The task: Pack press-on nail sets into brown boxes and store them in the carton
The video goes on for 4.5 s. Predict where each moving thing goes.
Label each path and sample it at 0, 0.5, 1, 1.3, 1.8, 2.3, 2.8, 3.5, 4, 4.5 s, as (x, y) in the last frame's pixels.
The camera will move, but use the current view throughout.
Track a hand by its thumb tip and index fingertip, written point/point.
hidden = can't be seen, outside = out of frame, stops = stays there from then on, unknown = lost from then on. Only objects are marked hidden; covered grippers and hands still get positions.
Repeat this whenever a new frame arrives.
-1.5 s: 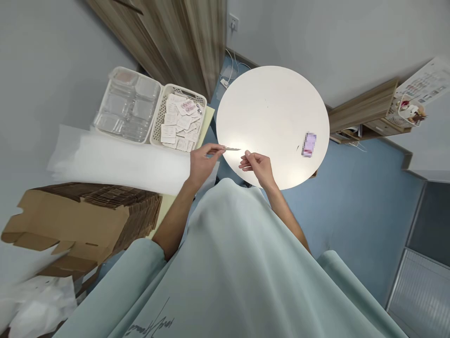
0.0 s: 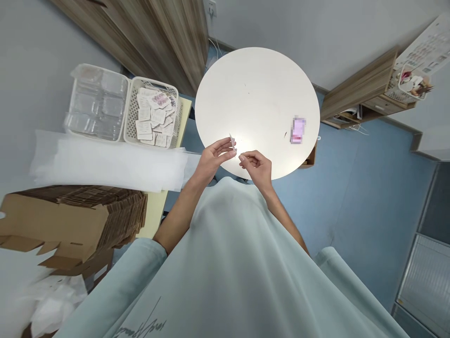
white card of pink press-on nails: (233, 145) (227, 151) (226, 158) (222, 162) (225, 153) (228, 155) (223, 158) (228, 156) stops
left hand: (237, 152)/(235, 140) (232, 159)/(226, 145) (216, 159)/(217, 153) (216, 166)/(228, 158) (231, 164)/(225, 147) (219, 156)/(215, 154) (215, 158)/(226, 161) (221, 157)/(216, 146) (222, 155)/(218, 156) (226, 154)/(220, 151)
right hand: (238, 154)/(240, 157) (231, 163)/(232, 167) (231, 162)/(236, 166) (227, 165)/(232, 171) (225, 160)/(229, 163) (233, 153)/(237, 159) (228, 154)/(230, 158) (233, 152)/(238, 159) (236, 152)/(239, 157) (236, 157)/(239, 156)

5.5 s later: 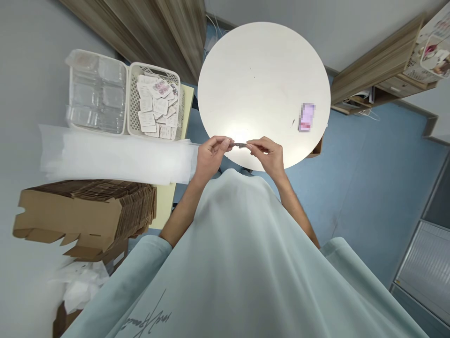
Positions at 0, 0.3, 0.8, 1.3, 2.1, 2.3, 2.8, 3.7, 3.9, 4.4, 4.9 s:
white card of pink press-on nails: (240, 145) (236, 144) (238, 140) (243, 143) (254, 144) (243, 142) (228, 139) stops
clear hinged plastic case: (84, 116) (84, 116) (84, 116) (84, 116) (84, 116) (84, 116) (84, 116) (84, 116) (82, 116) (113, 104) (210, 145)
left hand: (234, 140)/(231, 142) (234, 139)/(226, 129) (234, 138)/(228, 130) (243, 127)/(245, 126) (262, 135)/(253, 132) (249, 141)/(240, 134) (212, 131)/(210, 127) (99, 110)/(74, 108) (97, 107)/(74, 110) (134, 119)/(98, 94) (209, 158)/(207, 126)
right hand: (246, 144)/(245, 145) (244, 147)/(242, 147) (240, 149)/(244, 142) (249, 151)/(249, 147) (271, 144)/(266, 147) (256, 143)/(254, 143) (232, 140)/(239, 138) (152, 123)/(166, 120) (151, 125)/(164, 122) (145, 126)/(157, 120) (211, 155)/(206, 146)

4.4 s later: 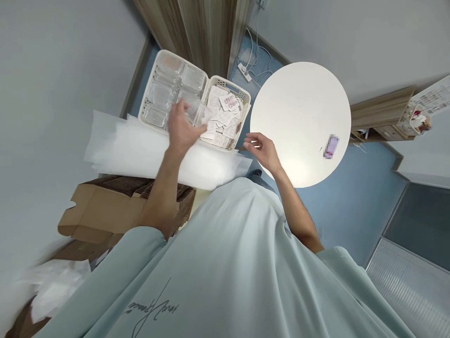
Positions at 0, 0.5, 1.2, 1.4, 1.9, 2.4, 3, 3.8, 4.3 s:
clear hinged plastic case: (195, 111) (272, 162) (311, 175) (313, 175) (319, 172) (317, 164) (303, 160) (261, 164) (257, 166)
left hand: (211, 128)/(186, 100) (270, 174)/(275, 147) (314, 184)/(309, 157) (319, 183)/(310, 160) (325, 179)/(316, 160) (321, 173)/(310, 151) (304, 162)/(292, 151) (268, 166)/(260, 162) (262, 168)/(255, 163)
right hand: (243, 143)/(244, 137) (273, 171)/(272, 163) (317, 186)/(315, 175) (321, 186)/(316, 175) (330, 183)/(319, 175) (329, 172)/(316, 166) (313, 159)/(307, 166) (274, 158)/(274, 151) (269, 157)/(270, 152)

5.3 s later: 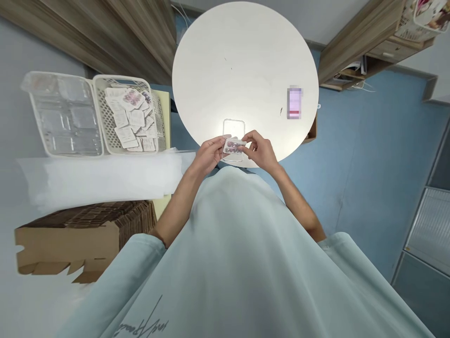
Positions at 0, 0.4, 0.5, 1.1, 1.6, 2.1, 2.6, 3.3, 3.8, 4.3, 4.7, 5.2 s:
white card of pink press-on nails: (234, 146) (236, 150) (236, 150) (232, 151) (234, 155) (232, 146) (231, 141) (228, 143) (212, 141) stops
clear hinged plastic case: (234, 140) (236, 141) (236, 140) (233, 140) (234, 143) (233, 146) (231, 141) (228, 143) (213, 141) (208, 139) stops
left hand: (228, 138)/(233, 138) (230, 137)/(235, 136) (231, 137)/(235, 136) (228, 138)/(232, 137) (227, 143)/(232, 141) (216, 125)/(230, 129) (224, 130)/(227, 125) (222, 149)/(218, 142) (207, 148)/(204, 142) (201, 143)/(201, 142) (206, 148)/(207, 146) (194, 155)/(196, 150)
right hand: (237, 146)/(243, 143) (240, 149)/(240, 145) (240, 149)/(240, 144) (236, 147)/(234, 144) (243, 115)/(242, 124) (238, 151)/(238, 145) (238, 151)/(244, 147) (231, 148)/(235, 155) (213, 147)/(220, 153) (212, 143)/(213, 145) (216, 147)/(216, 148) (209, 145)/(210, 144)

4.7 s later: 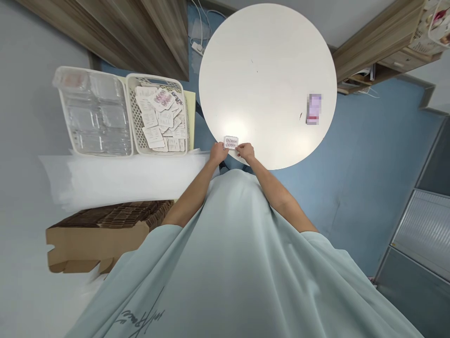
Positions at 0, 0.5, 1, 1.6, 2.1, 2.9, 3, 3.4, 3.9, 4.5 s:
white foam wrapping sheet: (125, 179) (125, 179) (125, 179) (117, 175) (111, 182) (238, 122) (249, 121) (274, 110) (251, 104) (249, 119)
left hand: (227, 149)/(227, 147) (219, 156)/(221, 151) (178, 177)/(166, 172) (174, 180)/(175, 173) (171, 186)/(173, 183) (246, 136)/(234, 127) (255, 133)/(246, 125) (275, 116)/(266, 101) (249, 133)/(243, 127) (233, 144)/(232, 137)
right hand: (236, 148)/(236, 149) (234, 146)/(234, 146) (185, 168)/(185, 167) (186, 172)/(186, 171) (161, 171)/(182, 166) (279, 125)/(281, 129) (288, 125)/(288, 129) (307, 128)/(302, 130) (275, 132)/(276, 138) (271, 139)/(279, 142)

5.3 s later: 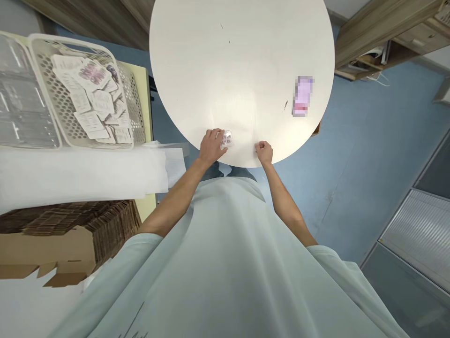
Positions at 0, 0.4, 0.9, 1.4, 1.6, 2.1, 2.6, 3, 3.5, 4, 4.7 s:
clear hinged plastic case: (225, 139) (231, 139) (230, 140) (225, 145) (226, 145) (228, 143) (228, 141) (230, 144) (231, 144) (226, 136) (223, 124)
white foam wrapping sheet: (232, 111) (233, 109) (227, 103) (219, 103) (221, 103) (221, 103) (224, 104) (228, 104) (223, 106) (219, 101) (219, 101)
left hand: (232, 148)/(227, 134) (240, 145)/(233, 138) (234, 144)/(227, 130) (223, 140)/(223, 139) (221, 141)/(222, 142) (220, 141)/(221, 143) (225, 140)/(223, 133) (237, 154)/(234, 137) (230, 152)/(234, 137) (224, 144)/(222, 136) (219, 131)/(217, 130)
right hand: (257, 144)/(256, 145) (255, 145)/(254, 148) (237, 149)/(235, 151) (227, 151)/(224, 153) (223, 151)/(224, 150) (234, 139)/(236, 140) (234, 139)/(235, 143) (232, 139)/(235, 146) (241, 147)/(230, 139) (234, 137)/(232, 135) (231, 127)/(234, 126)

